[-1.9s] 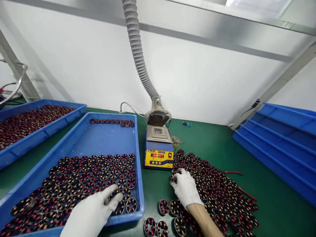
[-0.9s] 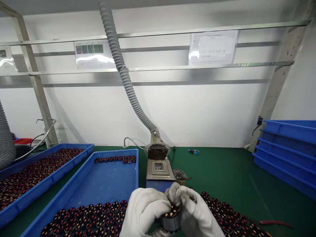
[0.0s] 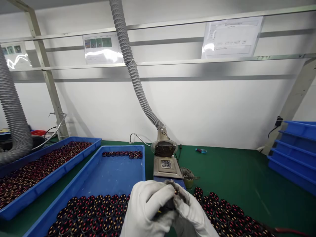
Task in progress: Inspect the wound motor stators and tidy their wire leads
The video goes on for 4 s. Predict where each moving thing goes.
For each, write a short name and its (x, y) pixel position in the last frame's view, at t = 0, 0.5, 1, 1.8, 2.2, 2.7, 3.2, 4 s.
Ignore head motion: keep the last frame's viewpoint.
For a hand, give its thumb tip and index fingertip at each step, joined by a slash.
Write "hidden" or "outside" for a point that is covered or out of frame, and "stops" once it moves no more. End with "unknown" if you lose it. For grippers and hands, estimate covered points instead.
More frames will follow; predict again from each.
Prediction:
motor stator with copper windings: (169, 201) (167, 200) (163, 202) (165, 200) (162, 205) (162, 206) (165, 195) (166, 204)
left hand: (169, 204)/(171, 190) (158, 206)/(161, 183) (154, 196)/(161, 188) (152, 203)/(156, 183) (155, 194)/(155, 194) (146, 203)/(152, 197) (149, 201)/(151, 196) (154, 199)/(153, 187)
right hand: (170, 197)/(164, 183) (174, 204)/(165, 189) (166, 198)/(158, 189) (176, 197)/(165, 190) (167, 199)/(158, 195) (172, 204)/(158, 192) (166, 200)/(169, 186) (165, 207)/(168, 208)

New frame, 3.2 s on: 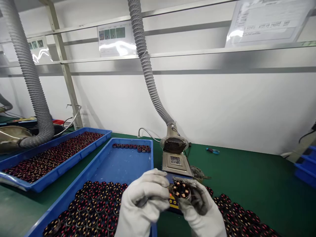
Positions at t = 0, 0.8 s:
motor stator with copper windings: (180, 191) (181, 200)
left hand: (164, 195)/(167, 190) (167, 193)/(167, 181)
right hand: (181, 196)/(183, 183) (178, 203)/(183, 204)

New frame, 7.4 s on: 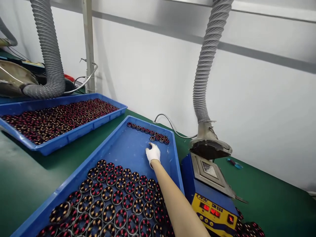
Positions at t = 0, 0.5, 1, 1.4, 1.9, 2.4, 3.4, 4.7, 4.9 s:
motor stator with copper windings: (150, 146) (150, 140) (156, 139) stops
right hand: (146, 145)/(148, 142) (145, 142)/(147, 138) (208, 222)/(200, 212) outside outside/(278, 224) unknown

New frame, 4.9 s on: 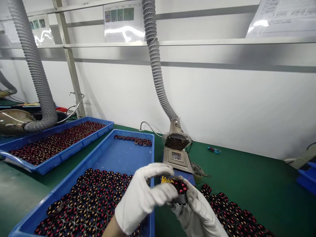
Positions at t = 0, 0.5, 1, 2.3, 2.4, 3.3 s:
motor stator with red windings: (180, 192) (176, 192) (186, 192) (186, 192) (187, 190) (185, 194)
left hand: (170, 185)/(176, 176) (173, 195)/(182, 183) (180, 204)/(190, 178) (169, 194)/(186, 195) (172, 191)/(183, 195) (173, 185)/(170, 175)
right hand: (183, 189)/(174, 177) (179, 191)/(175, 177) (196, 186)/(185, 178) (187, 190)/(184, 178) (182, 192)/(189, 177) (179, 194)/(186, 197)

